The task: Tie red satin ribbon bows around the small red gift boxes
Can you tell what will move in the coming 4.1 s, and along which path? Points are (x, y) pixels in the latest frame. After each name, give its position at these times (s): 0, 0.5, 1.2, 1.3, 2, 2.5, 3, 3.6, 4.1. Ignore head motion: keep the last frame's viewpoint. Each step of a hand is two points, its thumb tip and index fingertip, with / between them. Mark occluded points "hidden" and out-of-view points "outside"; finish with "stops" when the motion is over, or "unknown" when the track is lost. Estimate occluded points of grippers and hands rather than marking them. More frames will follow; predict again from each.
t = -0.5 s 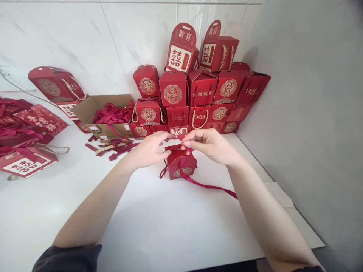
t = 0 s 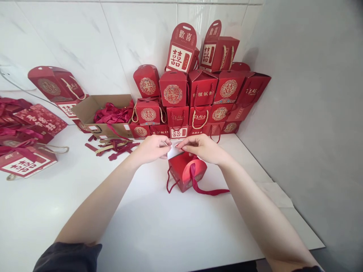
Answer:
small red gift box with cord handles: (185, 171) (186, 172) (186, 172) (187, 172) (185, 174) (189, 184) (191, 173) (193, 173) (195, 173)
red satin ribbon: (196, 187) (197, 185) (202, 177) (201, 168) (202, 170) (200, 182) (178, 164) (202, 165) (205, 165)
left hand: (173, 149)/(173, 149) (172, 151)/(173, 150) (165, 148)/(163, 152) (153, 144)/(150, 148) (182, 157)/(177, 160) (170, 167)/(163, 173) (172, 164)/(172, 170) (183, 167)/(175, 170) (188, 164)/(181, 170)
right hand: (184, 148)/(177, 149) (184, 150)/(179, 153) (186, 152)/(180, 155) (191, 151)/(185, 152) (205, 178)/(205, 171) (216, 189)/(214, 177) (217, 175)/(226, 173) (212, 168)/(215, 165) (210, 155)/(213, 170)

